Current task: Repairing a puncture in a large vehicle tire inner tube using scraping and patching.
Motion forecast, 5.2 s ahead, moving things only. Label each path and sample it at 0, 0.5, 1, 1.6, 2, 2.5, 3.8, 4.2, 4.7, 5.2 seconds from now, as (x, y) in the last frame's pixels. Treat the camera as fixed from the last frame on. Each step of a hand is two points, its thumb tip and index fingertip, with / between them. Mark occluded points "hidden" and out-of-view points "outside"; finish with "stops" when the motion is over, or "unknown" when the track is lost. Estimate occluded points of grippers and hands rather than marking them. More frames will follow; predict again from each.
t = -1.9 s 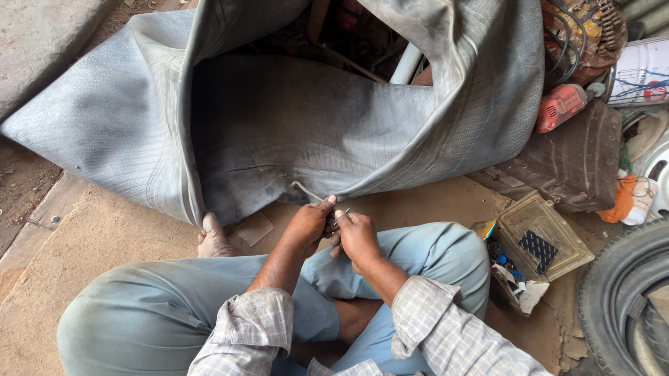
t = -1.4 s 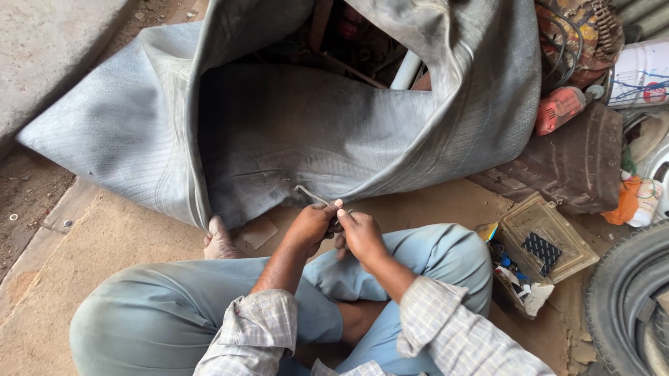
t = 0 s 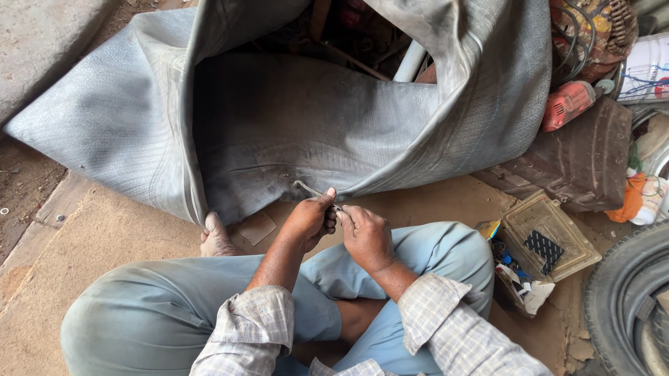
right hand: (340, 213)/(343, 208) (341, 210)/(343, 214) (339, 211)/(348, 218) (338, 211)/(348, 219) (338, 207)/(336, 220) (343, 218)/(349, 205) (338, 215)/(340, 208) (337, 207)/(341, 212) (340, 203)/(341, 214) (336, 212)/(349, 204)

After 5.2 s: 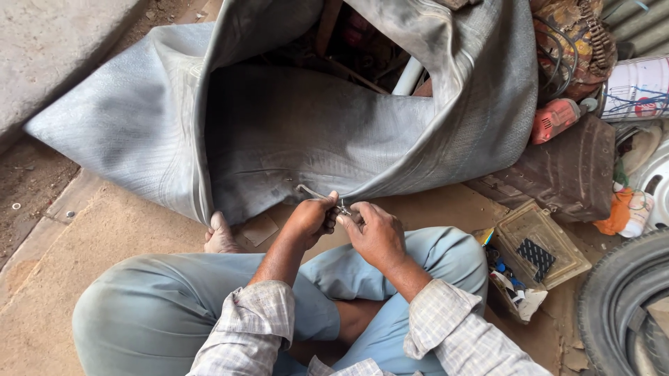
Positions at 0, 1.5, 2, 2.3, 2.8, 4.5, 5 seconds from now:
bent metal valve stem of the inner tube: (315, 194) (306, 189) (302, 183) (302, 181) (310, 197) (242, 216) hidden
small metal valve core tool: (344, 210) (359, 199) (358, 200) (347, 217) (474, 211) hidden hidden
left hand: (335, 192)/(337, 209) (322, 182)/(325, 201) (301, 168)/(300, 191) (300, 165)/(302, 189) (317, 178)/(311, 195) (272, 249)/(272, 246) unknown
right hand: (341, 217)/(353, 210) (353, 202)/(359, 199) (356, 202)/(354, 205) (344, 215)/(342, 215) (477, 203)/(471, 202) (493, 265)/(492, 263) (482, 277)/(483, 275)

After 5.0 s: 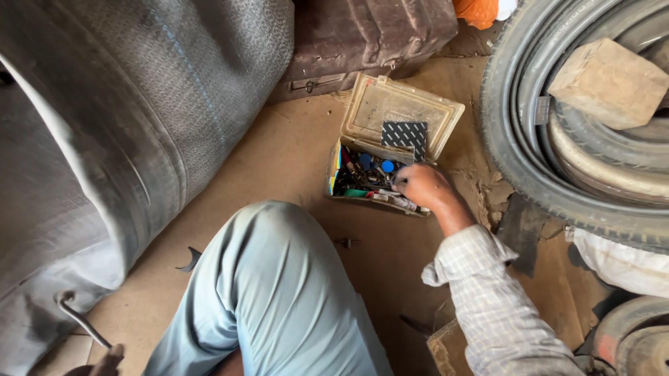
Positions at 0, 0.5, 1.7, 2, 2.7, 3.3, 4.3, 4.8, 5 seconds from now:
bent metal valve stem of the inner tube: hidden hidden hidden (74, 271) hidden hidden hidden (139, 262) hidden
small metal valve core tool: hidden hidden (99, 259) (47, 278) hidden hidden hidden (147, 256) (143, 256)
right hand: (396, 185)/(398, 181) (380, 175)/(382, 166) (93, 272)/(90, 265) (41, 278)/(47, 271) (79, 273)/(82, 260) (185, 200)/(208, 192) (160, 229)/(181, 218) (136, 271)/(155, 249) (137, 258)/(165, 242)

